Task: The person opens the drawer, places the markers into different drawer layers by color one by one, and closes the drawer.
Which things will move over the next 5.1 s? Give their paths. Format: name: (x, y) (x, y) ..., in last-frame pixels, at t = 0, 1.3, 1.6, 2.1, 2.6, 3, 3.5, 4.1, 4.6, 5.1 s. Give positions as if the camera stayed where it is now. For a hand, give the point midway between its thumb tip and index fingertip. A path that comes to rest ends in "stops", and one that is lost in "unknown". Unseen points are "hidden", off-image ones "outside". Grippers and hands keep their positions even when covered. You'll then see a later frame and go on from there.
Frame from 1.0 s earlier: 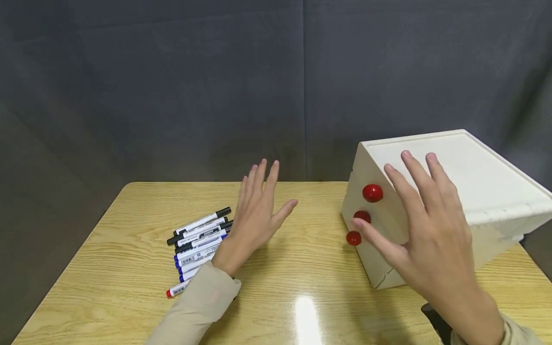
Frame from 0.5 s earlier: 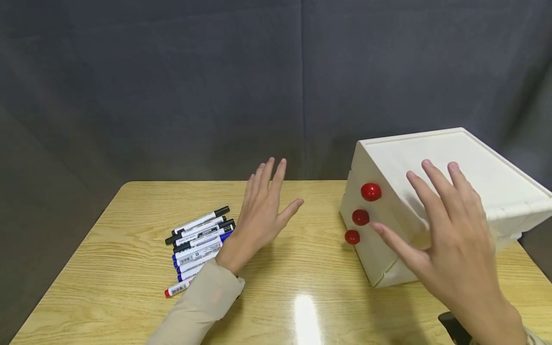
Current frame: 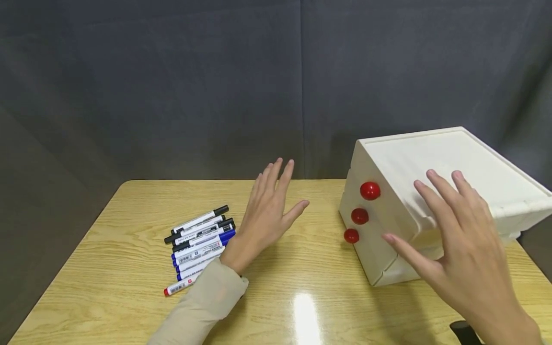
right hand: (397, 211) (409, 228) stops

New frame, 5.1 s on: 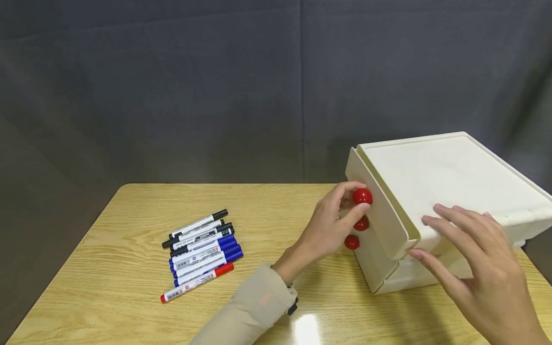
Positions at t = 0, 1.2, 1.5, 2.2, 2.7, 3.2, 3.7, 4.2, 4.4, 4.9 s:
white drawer with red knob: (377, 197) (360, 202) (358, 202) (355, 203) (352, 203) (350, 204) stops
left hand: (363, 196) (339, 198) (335, 199) (327, 200) (322, 200) (316, 202) (311, 203) (308, 203) (307, 203) (301, 204)

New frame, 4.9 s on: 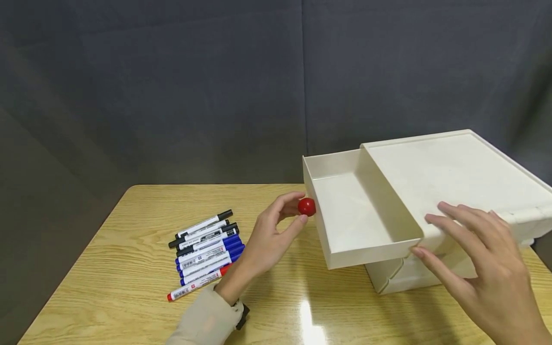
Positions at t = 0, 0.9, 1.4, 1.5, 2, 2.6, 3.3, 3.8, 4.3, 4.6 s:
left hand: (305, 204) (281, 212) (266, 217) (263, 218) (250, 227) (237, 236) (221, 244) (212, 252) (201, 259) (198, 266)

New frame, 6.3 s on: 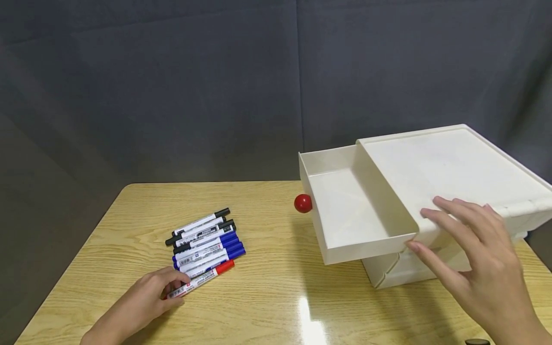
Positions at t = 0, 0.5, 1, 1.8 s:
red-capped marker: (200, 280) (205, 282) (209, 275) (222, 257)
left hand: (195, 286) (196, 285) (202, 277) (216, 255)

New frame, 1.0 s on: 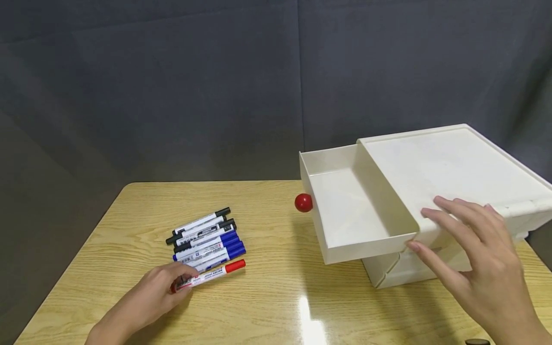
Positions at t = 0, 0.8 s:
red-capped marker: (209, 275) (223, 255)
left hand: (202, 276) (217, 254)

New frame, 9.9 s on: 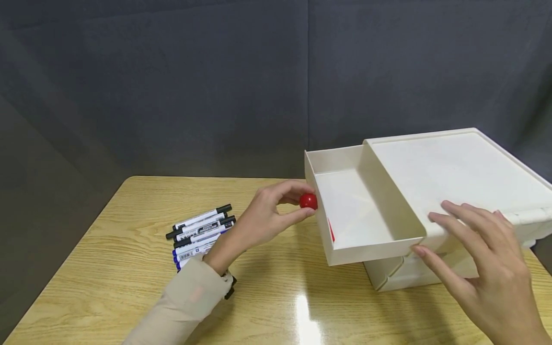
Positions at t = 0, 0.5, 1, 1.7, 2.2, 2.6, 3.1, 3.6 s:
white drawer with red knob: (351, 201) (354, 200) (361, 198) (373, 197) (380, 196) (384, 194) stops
left hand: (313, 201) (321, 200) (334, 198) (356, 195) (366, 194) (373, 193) (374, 192) (368, 196)

